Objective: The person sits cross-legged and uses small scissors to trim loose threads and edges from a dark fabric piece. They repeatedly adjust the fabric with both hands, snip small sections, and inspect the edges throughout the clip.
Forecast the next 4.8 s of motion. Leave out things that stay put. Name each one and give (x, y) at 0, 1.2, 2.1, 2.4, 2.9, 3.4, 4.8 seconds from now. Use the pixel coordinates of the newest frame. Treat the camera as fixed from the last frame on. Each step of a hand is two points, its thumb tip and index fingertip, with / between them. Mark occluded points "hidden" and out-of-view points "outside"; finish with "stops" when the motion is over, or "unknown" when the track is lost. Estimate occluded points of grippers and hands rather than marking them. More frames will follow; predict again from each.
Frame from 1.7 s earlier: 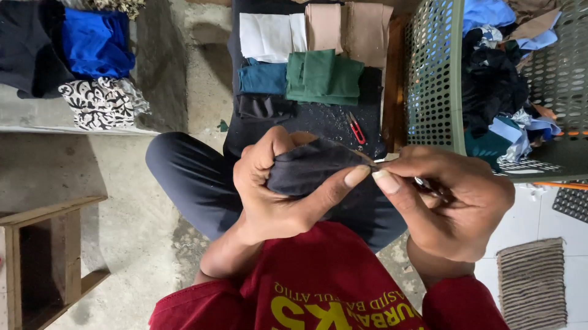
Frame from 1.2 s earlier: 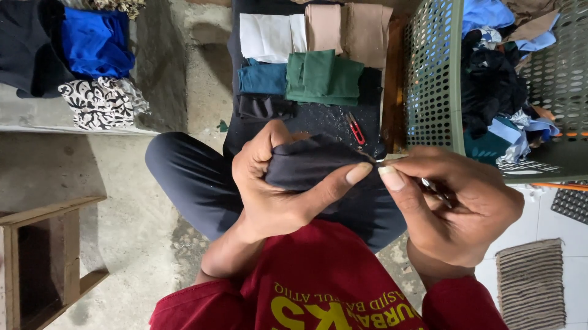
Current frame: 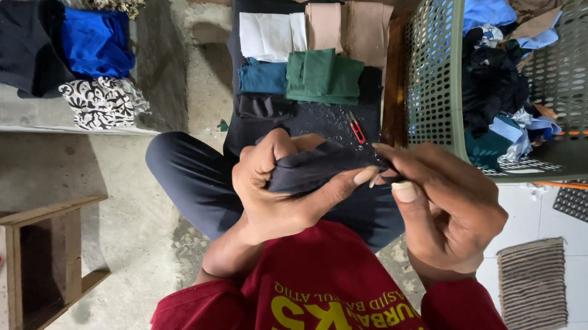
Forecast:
dark grey fabric piece: (312, 168) (318, 169) (324, 167) (324, 168) (326, 169) (322, 160) (323, 165)
small black metal thread snips: (397, 176) (392, 169) (395, 166) (394, 167) (395, 167) (418, 176) (400, 167)
left hand: (366, 174)/(285, 180) (365, 181)/(291, 184) (367, 176)/(297, 183) (365, 177)/(299, 183) (365, 177)/(300, 186) (371, 172)/(297, 173) (362, 173)/(297, 177)
right hand: (400, 182)/(391, 151) (401, 174)/(399, 182) (404, 172)/(395, 161) (404, 174)/(398, 184) (406, 172)/(393, 171) (394, 192)/(391, 148) (418, 169)/(390, 143)

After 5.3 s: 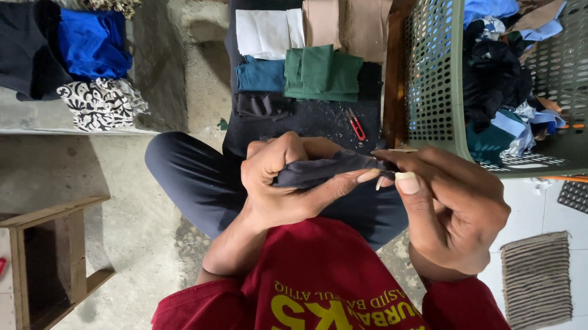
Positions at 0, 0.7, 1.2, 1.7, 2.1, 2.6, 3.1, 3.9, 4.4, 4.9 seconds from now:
small black metal thread snips: (391, 169) (391, 169) (390, 165) (390, 167) (390, 172) (391, 171) (391, 173) (405, 175) (413, 177) (420, 174)
left hand: (361, 177)/(292, 180) (364, 176)/(298, 179) (362, 173)/(296, 178) (362, 175)/(299, 179) (366, 177)/(304, 179) (364, 176)/(311, 177) (367, 177)/(311, 179) (369, 178)/(310, 180) (370, 180)/(306, 178) (365, 168)/(307, 162)
right hand: (406, 174)/(390, 169) (403, 173)/(389, 169) (402, 172)/(388, 151) (402, 169)/(387, 164) (403, 173)/(390, 183) (402, 173)/(398, 188) (405, 170)/(392, 189) (401, 166)/(393, 185) (379, 185)/(387, 163) (373, 158)/(378, 158)

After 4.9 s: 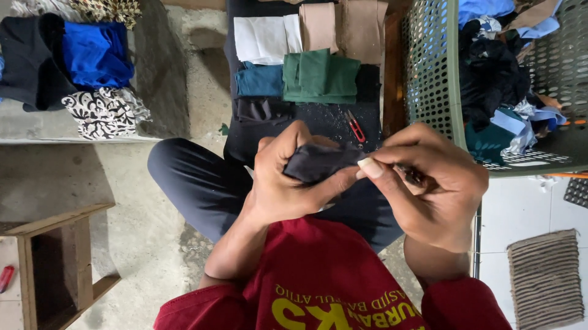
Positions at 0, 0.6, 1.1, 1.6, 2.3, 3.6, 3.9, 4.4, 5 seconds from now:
dark grey fabric piece: (322, 163) (335, 161) (338, 159) (326, 159) (314, 166) (315, 167) (315, 166) (313, 168) (313, 172)
small black metal thread snips: (412, 175) (415, 169) (414, 170) (416, 163) (369, 160) (365, 163) (364, 158) stops
left hand: (359, 170)/(301, 166) (350, 168)/(346, 167) (348, 177)/(348, 158) (342, 159)/(347, 158) (343, 169)/(341, 166) (346, 169)/(343, 172) (347, 167)/(340, 175) (346, 165)/(336, 180) (349, 171)/(343, 181)
right hand: (366, 161)/(370, 160) (374, 159)/(381, 151) (372, 155)/(380, 152) (367, 158)/(371, 145) (381, 171)/(375, 150) (374, 162)/(369, 159) (374, 165)/(367, 152) (373, 161)/(370, 160) (370, 162)/(366, 161)

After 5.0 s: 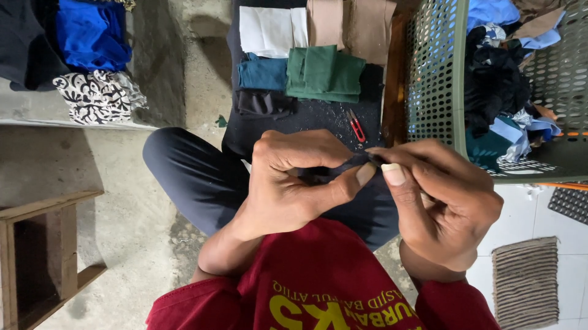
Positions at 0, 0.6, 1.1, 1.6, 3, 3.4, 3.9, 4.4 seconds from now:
small black metal thread snips: (379, 161) (387, 162) (382, 166) (382, 168) (425, 184) (388, 168) (384, 161) (383, 159)
left hand: (370, 170)/(363, 180) (368, 171)/(367, 179) (372, 175)/(376, 173) (371, 177)/(374, 177) (362, 167)/(355, 169) (366, 169)/(358, 172) (368, 164)/(364, 160) (371, 163)/(367, 159)
right hand: (390, 162)/(384, 161) (403, 168)/(396, 164) (399, 167)/(386, 161) (401, 168)/(391, 168) (387, 179)/(388, 176) (401, 174)/(387, 154) (400, 164)/(383, 152) (399, 160)/(382, 168)

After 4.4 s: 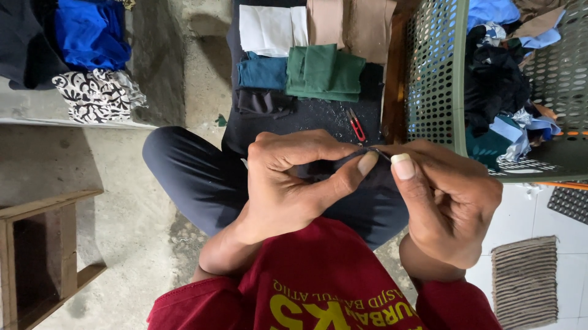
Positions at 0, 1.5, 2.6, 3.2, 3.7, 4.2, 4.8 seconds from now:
dark grey fabric piece: (329, 167) (331, 170) (334, 172) (357, 174) (353, 169) (329, 139) (320, 132)
small black metal thread snips: (384, 157) (381, 160) (386, 156) (429, 177) (424, 154) (420, 140) (443, 123)
left hand: (372, 161)/(369, 157) (373, 167)/(371, 169) (375, 170)/(374, 169) (356, 159)/(356, 167) (341, 159)/(344, 158) (293, 115)/(293, 123) (272, 103)/(270, 120)
right hand: (401, 158)/(383, 166) (394, 162)/(378, 159) (401, 155)/(387, 174) (388, 164)/(391, 169) (385, 147)/(390, 153) (367, 148)/(382, 122) (372, 123)/(389, 83)

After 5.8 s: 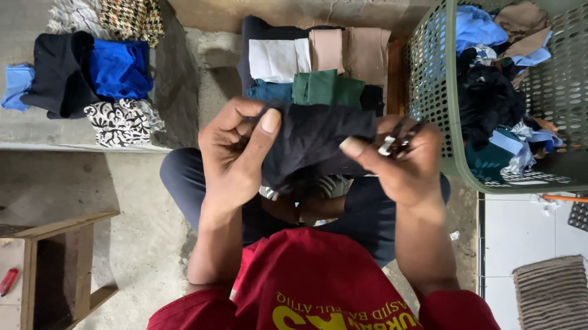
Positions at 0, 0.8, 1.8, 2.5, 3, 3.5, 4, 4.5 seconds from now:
dark grey fabric piece: (314, 139) (321, 155) (309, 136) (325, 116) (332, 119) (332, 120) (338, 104) (333, 97)
small black metal thread snips: (401, 138) (378, 132) (431, 121) (453, 113) (418, 102) (405, 95) (400, 99) (406, 91)
left hand: (273, 116)/(268, 130) (313, 163)/(308, 164) (256, 99)/(240, 124) (345, 102)/(279, 80) (335, 91)/(329, 105) (338, 77)/(325, 101) (336, 63)/(323, 93) (372, 90)/(322, 93)
right hand: (345, 143)/(385, 164) (333, 136)/(338, 144) (387, 121)/(386, 131) (404, 102)/(404, 122) (368, 95)/(373, 104) (378, 91)/(372, 95) (354, 94)/(363, 98) (365, 77)/(366, 81)

